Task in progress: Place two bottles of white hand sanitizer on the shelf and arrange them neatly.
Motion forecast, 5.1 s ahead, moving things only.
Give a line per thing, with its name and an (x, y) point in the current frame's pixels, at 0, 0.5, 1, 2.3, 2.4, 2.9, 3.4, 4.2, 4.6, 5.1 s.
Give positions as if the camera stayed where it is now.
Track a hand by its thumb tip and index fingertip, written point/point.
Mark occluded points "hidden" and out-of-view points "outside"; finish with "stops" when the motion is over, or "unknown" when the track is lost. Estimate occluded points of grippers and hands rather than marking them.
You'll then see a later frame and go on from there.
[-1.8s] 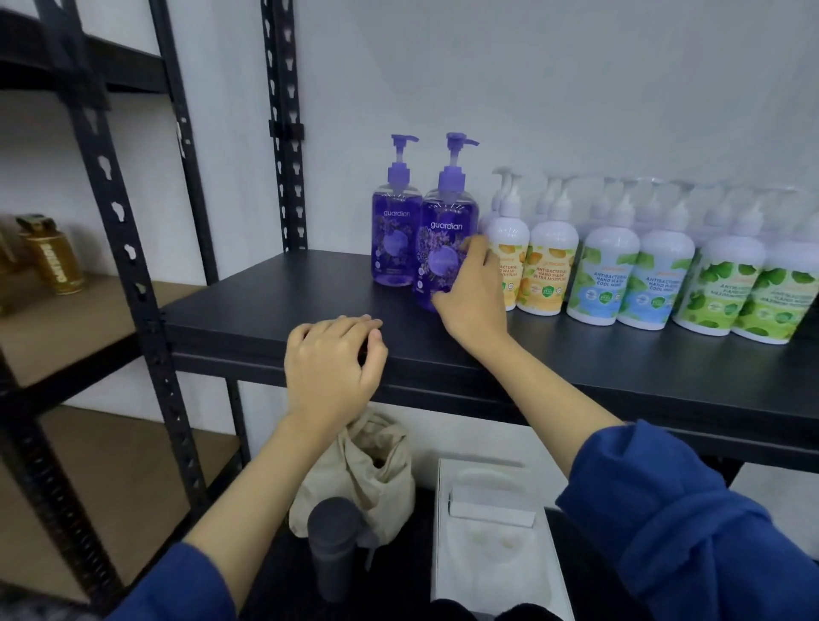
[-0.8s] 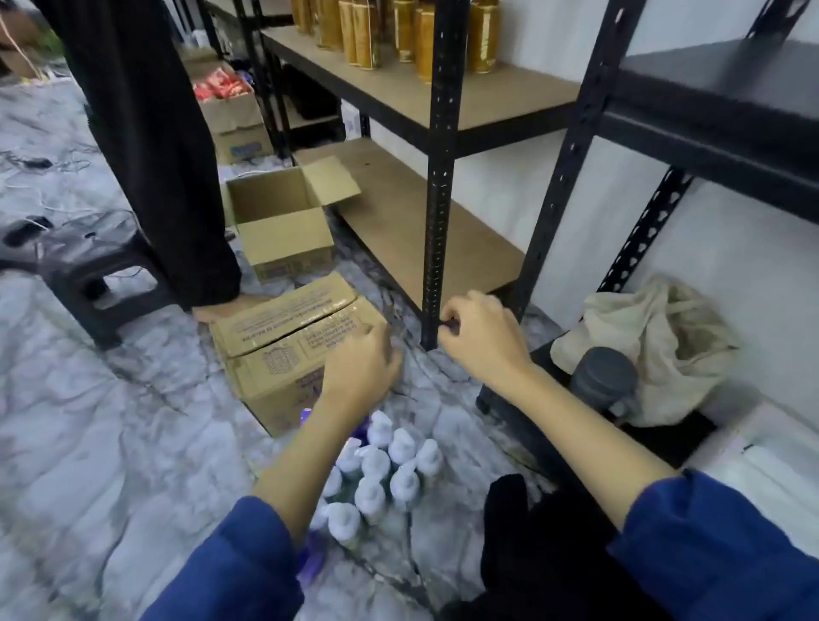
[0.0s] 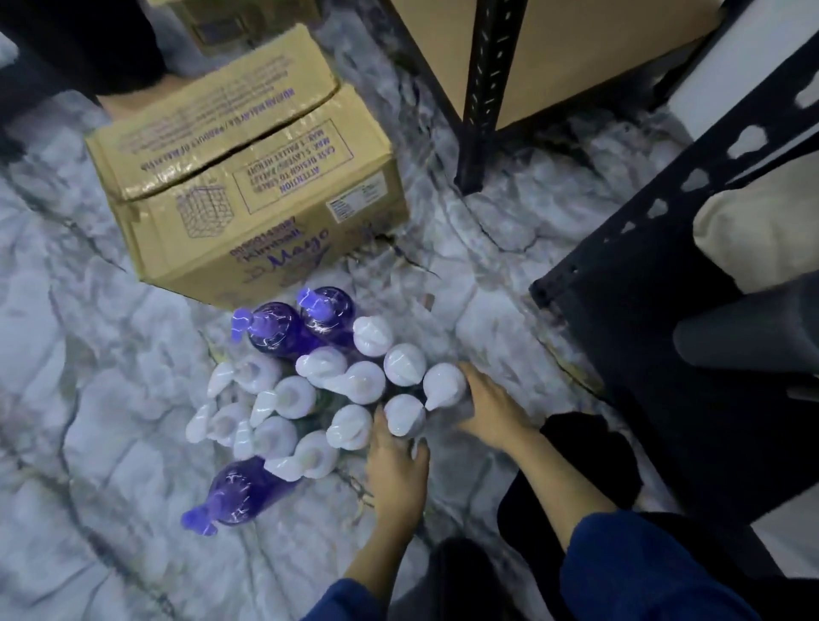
white pump bottle with yellow label: (444, 388) (444, 386) (486, 346) hidden hidden hidden hidden hidden hidden hidden
white pump bottle with blue label: (404, 417) (404, 416) (419, 409) hidden hidden hidden hidden hidden hidden hidden
left hand: (419, 438)/(400, 408) (428, 407)/(414, 418) (452, 420)/(418, 398) unknown
right hand: (449, 418)/(454, 363) (438, 410)/(440, 378) (463, 368)/(493, 327) unknown

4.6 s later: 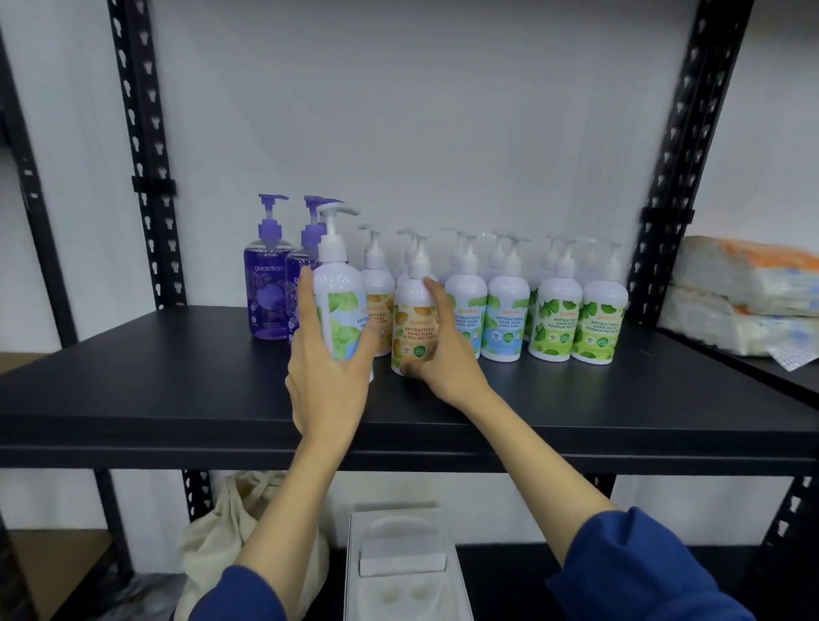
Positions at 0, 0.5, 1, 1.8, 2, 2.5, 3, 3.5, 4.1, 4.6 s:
white pump bottle with blue label: (340, 310) (340, 310) (340, 310) (502, 302) (509, 321) (518, 325) (521, 326) (517, 324) (524, 324) (524, 324)
left hand: (373, 318)/(300, 267) (372, 320)/(298, 268) (373, 320)/(300, 269) (537, 312)/(469, 281) (552, 328)/(489, 311) (546, 353)/(495, 301) (548, 348)/(502, 299) (546, 359)/(501, 293) (540, 360)/(518, 288) (543, 357)/(518, 287)
right hand: (402, 365)/(423, 279) (400, 365)/(424, 280) (400, 365)/(424, 278) (568, 409)/(564, 406) stops

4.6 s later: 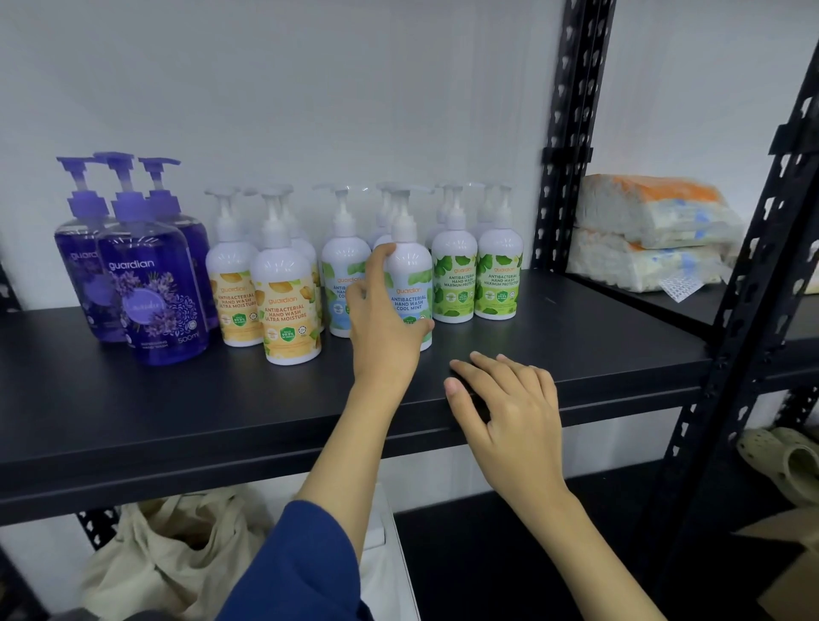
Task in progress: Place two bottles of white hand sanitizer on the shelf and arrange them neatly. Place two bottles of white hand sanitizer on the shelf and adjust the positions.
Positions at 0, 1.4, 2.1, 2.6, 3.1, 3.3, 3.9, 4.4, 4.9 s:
left hand: (433, 322)/(395, 246) outside outside outside outside outside outside outside unknown
right hand: (456, 378)/(458, 366) outside outside outside outside outside outside outside outside

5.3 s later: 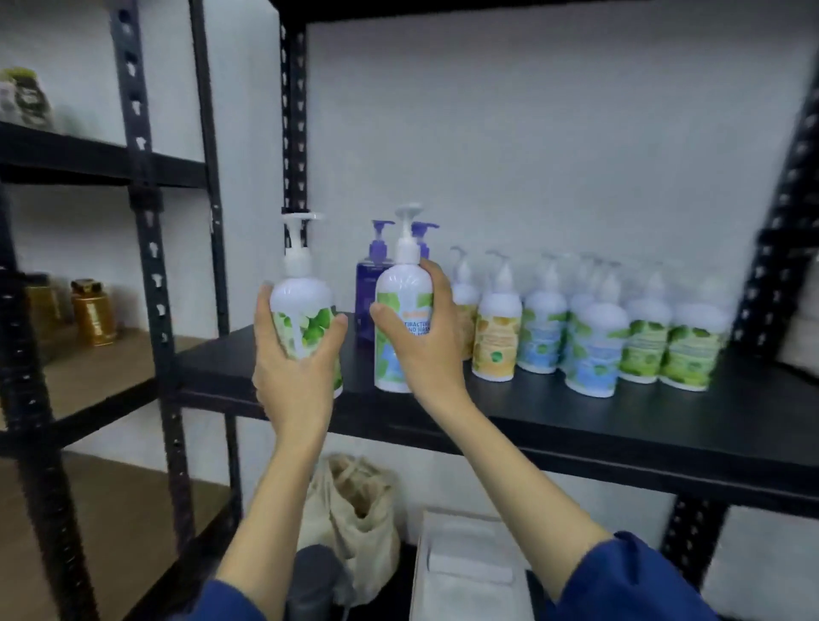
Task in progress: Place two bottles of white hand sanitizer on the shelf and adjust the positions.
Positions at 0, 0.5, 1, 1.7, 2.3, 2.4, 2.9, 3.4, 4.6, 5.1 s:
white pump bottle with blue label: (402, 320) (555, 330) (548, 338) (549, 338) (550, 338) (550, 337) (551, 337) (554, 337) (563, 339) (563, 339)
white pump bottle with green label: (305, 327) (479, 322) (478, 326) (480, 327) (480, 328) (480, 327) (480, 327) (480, 327) (738, 360) (744, 360)
left hand: (338, 315)/(270, 284) (511, 315)/(452, 284) (512, 321)/(456, 289) (512, 324)/(457, 291) (512, 326)/(458, 293) (511, 326)/(457, 293) (513, 325)/(458, 292) (512, 325)/(458, 293) (787, 364)/(721, 315) (783, 400)/(715, 318)
right hand: (372, 306)/(413, 260) (532, 316)/(574, 278) (521, 355)/(571, 296) (533, 360)/(575, 295) (536, 359)/(577, 296) (536, 359)/(578, 297) (536, 360)/(578, 299) (539, 359)/(581, 299) (794, 438)/(769, 433) (796, 439)/(771, 434)

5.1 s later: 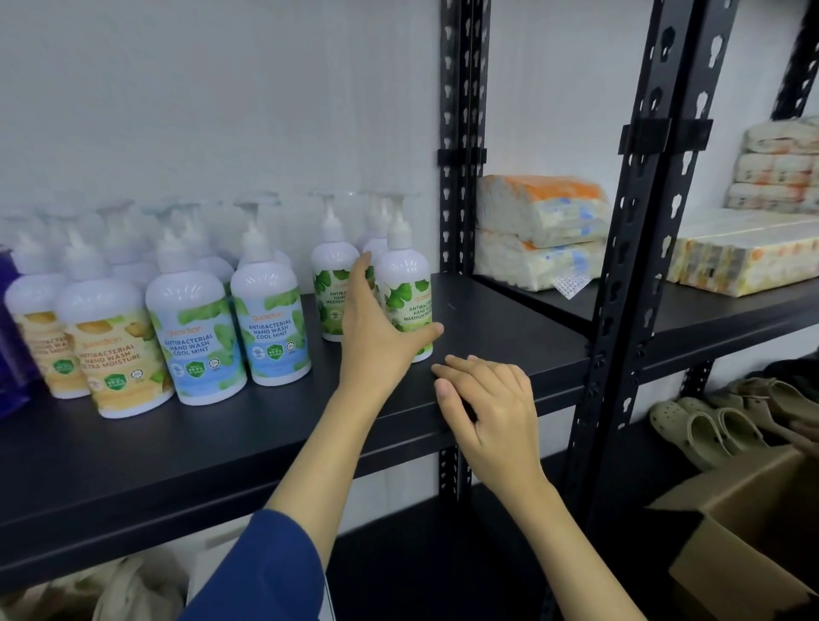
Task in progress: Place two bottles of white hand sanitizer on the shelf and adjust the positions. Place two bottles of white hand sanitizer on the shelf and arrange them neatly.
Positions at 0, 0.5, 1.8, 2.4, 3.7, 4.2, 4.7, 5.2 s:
left hand: (442, 327)/(377, 255) (429, 335)/(384, 245) (430, 335)/(390, 246) (425, 340)/(383, 277) unknown

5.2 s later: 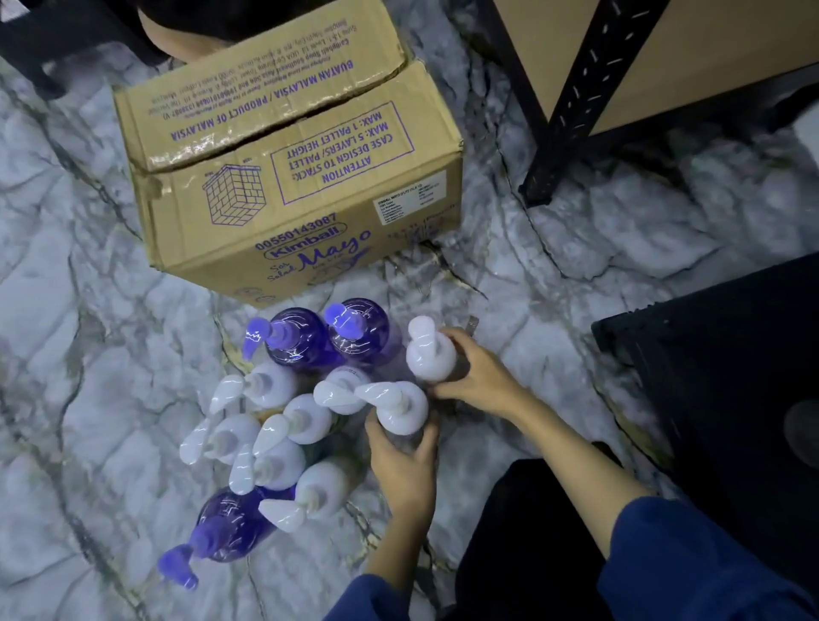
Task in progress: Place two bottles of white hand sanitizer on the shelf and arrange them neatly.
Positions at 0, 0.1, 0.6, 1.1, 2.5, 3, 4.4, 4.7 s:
white pump bottle with yellow label: (431, 357) (451, 353) (535, 317) hidden hidden hidden hidden hidden
white pump bottle with green label: (402, 410) (412, 408) (467, 364) hidden hidden hidden hidden hidden
left hand: (429, 422)/(393, 404) (443, 420)/(399, 399) (511, 384)/(430, 323) unknown
right hand: (430, 390)/(429, 337) (441, 383)/(451, 335) (507, 326)/(537, 261) unknown

